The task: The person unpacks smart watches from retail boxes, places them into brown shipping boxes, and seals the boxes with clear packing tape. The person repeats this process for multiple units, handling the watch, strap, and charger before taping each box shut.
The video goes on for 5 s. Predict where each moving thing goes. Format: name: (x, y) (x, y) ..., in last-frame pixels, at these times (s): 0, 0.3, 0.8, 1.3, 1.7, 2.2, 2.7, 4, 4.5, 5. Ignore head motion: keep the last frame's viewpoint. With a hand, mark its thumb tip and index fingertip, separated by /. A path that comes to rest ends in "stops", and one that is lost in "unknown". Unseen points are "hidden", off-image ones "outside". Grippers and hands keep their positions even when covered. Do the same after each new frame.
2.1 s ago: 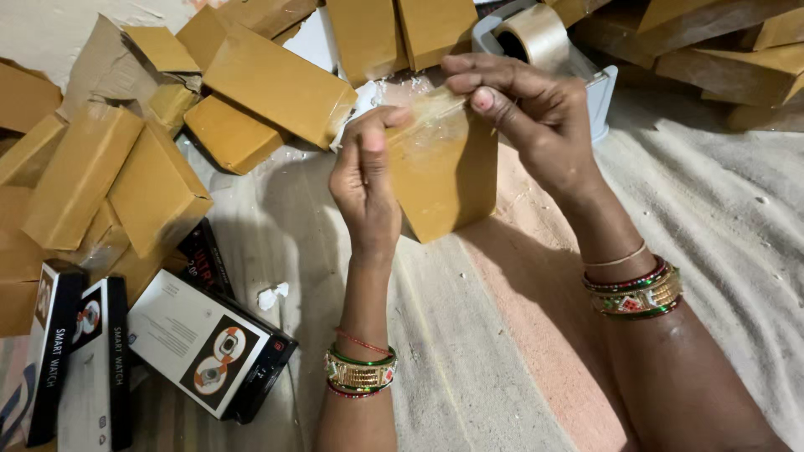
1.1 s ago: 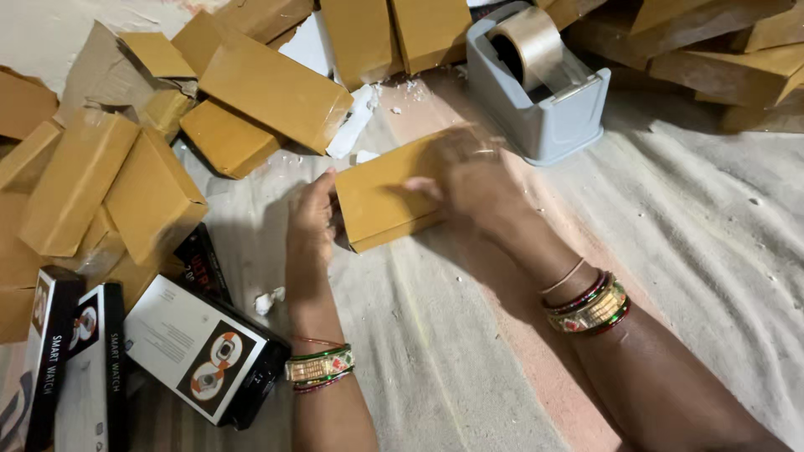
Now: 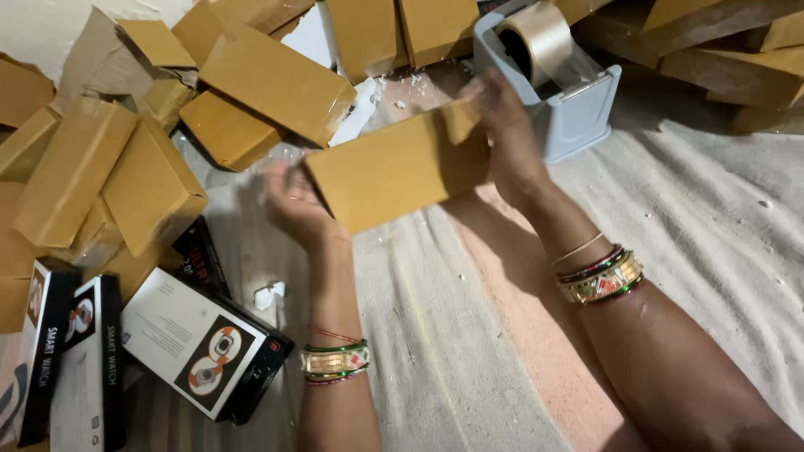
brown cardboard shipping box: (396, 166) (408, 201) (423, 206) (401, 212) (407, 199) (401, 197) (394, 198) hidden hidden hidden
black and white smart watch retail box: (195, 342) (195, 342) (195, 342) (195, 342) (195, 342) (195, 342) (195, 342) (195, 342) (195, 342) (224, 234)
black Ultra smart watch box: (261, 377) (261, 377) (261, 377) (261, 377) (261, 377) (261, 377) (261, 377) (261, 377) (261, 377) (299, 290)
left hand: (267, 169)/(289, 159) (277, 178)/(296, 174) (324, 167)/(330, 169) (291, 181)/(312, 178) (263, 182)/(293, 173) (287, 174)/(300, 171) (313, 181)/(320, 178) (269, 233)/(274, 230) (327, 195)/(331, 188) (313, 195)/(324, 188)
right hand: (477, 90)/(489, 62) (456, 121)/(451, 135) (366, 237)/(363, 190) (434, 181)/(461, 128) (446, 159)/(463, 119) (474, 182)/(444, 166) (416, 202)/(444, 137) unknown

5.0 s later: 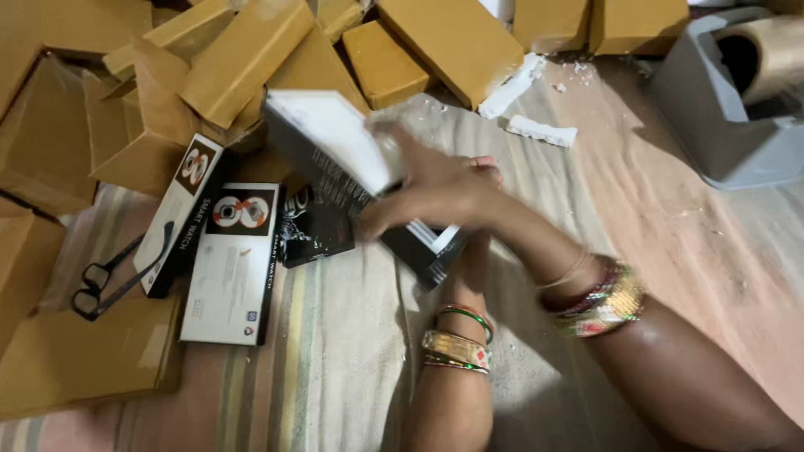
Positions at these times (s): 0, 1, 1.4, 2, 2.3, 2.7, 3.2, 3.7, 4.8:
black and white smart watch retail box: (352, 169) (466, 183) (454, 182) (516, 144) (522, 167) (514, 154) (513, 158) (555, 133) (727, 126)
black Ultra smart watch box: (415, 251) (525, 153) (585, 140) stops
white plastic watch tray: hidden hidden hidden hidden hidden hidden hidden (501, 177) (568, 181)
left hand: (460, 158)/(469, 154) (469, 171)/(450, 157) (445, 164)/(435, 160) (506, 170)/(475, 152) (500, 176)/(484, 163) (494, 162)/(507, 150) (503, 158)/(511, 148) (478, 162)/(498, 149) (593, 172)/(565, 157)
right hand: (376, 227)/(377, 131) (611, 156)/(605, 130) (520, 213)/(535, 165) (613, 170)/(579, 156) (525, 205)/(581, 149) (548, 207)/(560, 143) (557, 194)/(546, 143) (577, 173)/(559, 127) (642, 132)/(631, 135)

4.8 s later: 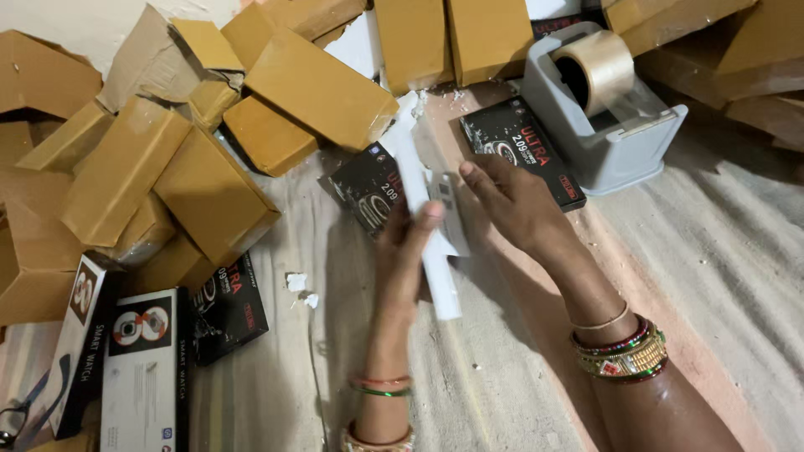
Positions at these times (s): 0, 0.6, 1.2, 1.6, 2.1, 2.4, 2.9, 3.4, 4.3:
white plastic watch tray: (425, 220) (358, 233) (354, 235) (391, 229) (364, 229) (360, 229) (361, 229) (367, 230) (417, 232)
white watch charger cable: hidden (451, 234) (446, 216) (410, 189) (383, 213) stops
black ribbed watch strap: (493, 239) (493, 239) (493, 239) (493, 239) (493, 239) (486, 241) (493, 223) (492, 186) (400, 212)
white paper instruction leaflet: (448, 211) (461, 196) (461, 196) (461, 196) (461, 196) (461, 196) (484, 211) (467, 209) (467, 209)
left hand: (432, 213)/(426, 195) (331, 235)/(357, 200) (304, 242)/(346, 189) (337, 231)/(370, 207) (314, 236)/(353, 184) (310, 238)/(343, 186) (315, 236)/(347, 189) (319, 237)/(356, 188) (372, 228)/(398, 208)
right hand: (466, 169)/(473, 165) (472, 189)/(486, 181) (458, 232)/(465, 209) (431, 199)/(433, 190) (470, 187)/(481, 177) (458, 241)/(480, 216) (495, 260)/(488, 201) (504, 204)/(506, 151) (409, 223)/(416, 172)

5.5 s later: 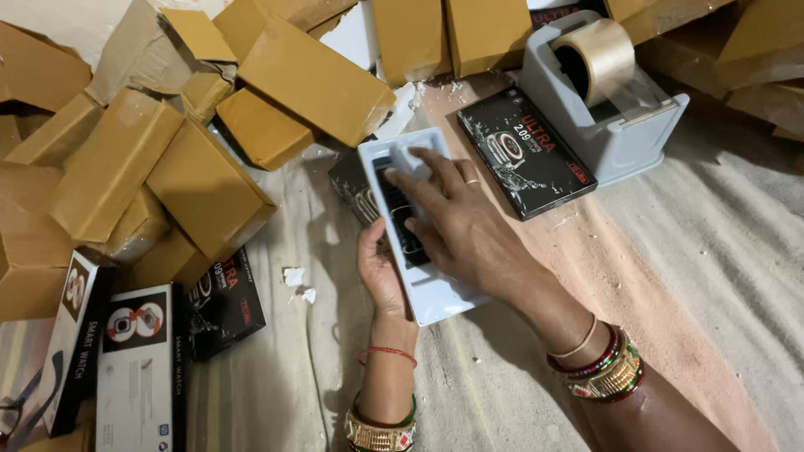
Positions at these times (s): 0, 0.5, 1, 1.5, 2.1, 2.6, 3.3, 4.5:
white plastic watch tray: (423, 227) (432, 233) (426, 229) (351, 228) (357, 226) (364, 225) (380, 227) (373, 226)
black ribbed watch strap: (402, 213) (407, 219) (402, 212) (347, 221) stops
smart watch body: (470, 275) (470, 275) (470, 275) (470, 275) (460, 274) (492, 161) (527, 161) (423, 243)
left hand: (376, 223)/(394, 209) (382, 221)/(403, 203) (375, 220)/(391, 208) (303, 235)/(337, 179) (305, 233)/(336, 181) (313, 233)/(347, 180) (328, 229)/(374, 177) (320, 231)/(351, 197)
right hand: (417, 230)/(397, 176) (417, 211)/(431, 185) (407, 238)/(409, 218) (476, 194)/(484, 190) (465, 292)/(477, 263) (510, 136)/(479, 134) (579, 102)/(491, 118) (421, 226)/(422, 215)

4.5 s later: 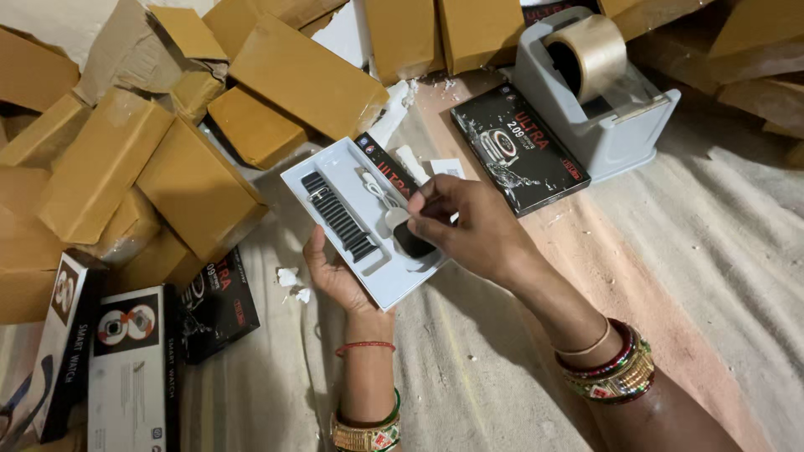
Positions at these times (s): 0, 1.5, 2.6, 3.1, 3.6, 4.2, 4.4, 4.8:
black and white smart watch retail box: (519, 148) (519, 148) (508, 144) (511, 115) (363, 201) (359, 213) (366, 216) (409, 205)
white plastic watch tray: (367, 223) (373, 223) (363, 225) (360, 225) (349, 232) hidden hidden hidden
white paper instruction leaflet: (448, 172) (396, 175) (362, 209) (362, 209) hidden hidden hidden hidden
left hand: (313, 228)/(345, 195) (319, 227)/(344, 193) (311, 233)/(346, 177) (307, 232)/(340, 181) (319, 232)/(342, 205) (324, 226)/(352, 201) (331, 217)/(354, 197) (359, 194)/(377, 191)
right hand: (413, 223)/(415, 212) (421, 189)/(419, 180) (477, 201)/(529, 138) (510, 142)/(530, 119) (389, 254)/(390, 205) (382, 277)/(390, 199) (383, 284)/(392, 199) (431, 186)/(435, 175)

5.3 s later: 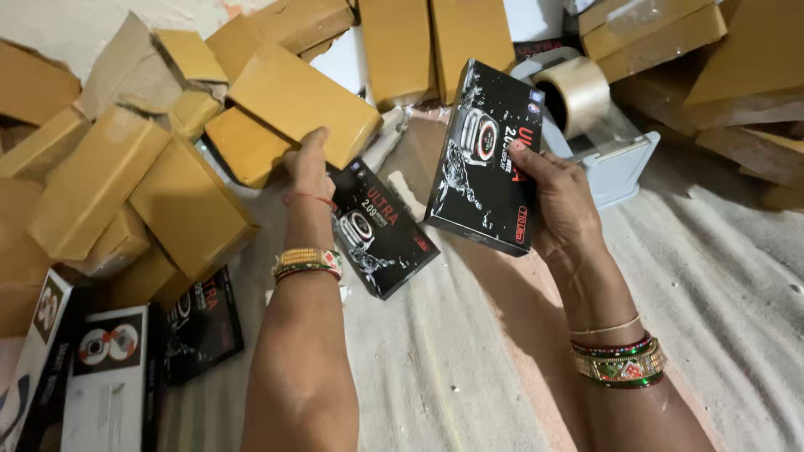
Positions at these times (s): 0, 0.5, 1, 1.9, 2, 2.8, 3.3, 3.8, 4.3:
black and white smart watch retail box: (487, 157) (511, 139) (517, 134) (584, 123) (575, 126) (651, 88) (626, 151) (617, 105) (599, 131)
brown cardboard shipping box: (304, 105) (310, 157) (431, 243) (388, 200) (430, 243) (440, 282) (361, 208) (421, 222) (416, 229)
left hand: (319, 129)/(302, 140) (282, 169)/(310, 164) (392, 298)/(414, 203) (393, 220)/(354, 179) (398, 218)/(361, 179) (404, 214)/(385, 208) (369, 213)/(326, 183) (413, 234)/(408, 182) (393, 231)/(389, 184)
right hand: (517, 146)/(503, 149) (540, 133)/(524, 134) (545, 133)/(535, 135) (617, 113)/(607, 106) (613, 117)/(600, 106) (657, 124)/(614, 118) (620, 171)/(583, 160) (646, 129)/(590, 119) (570, 164)/(568, 140)

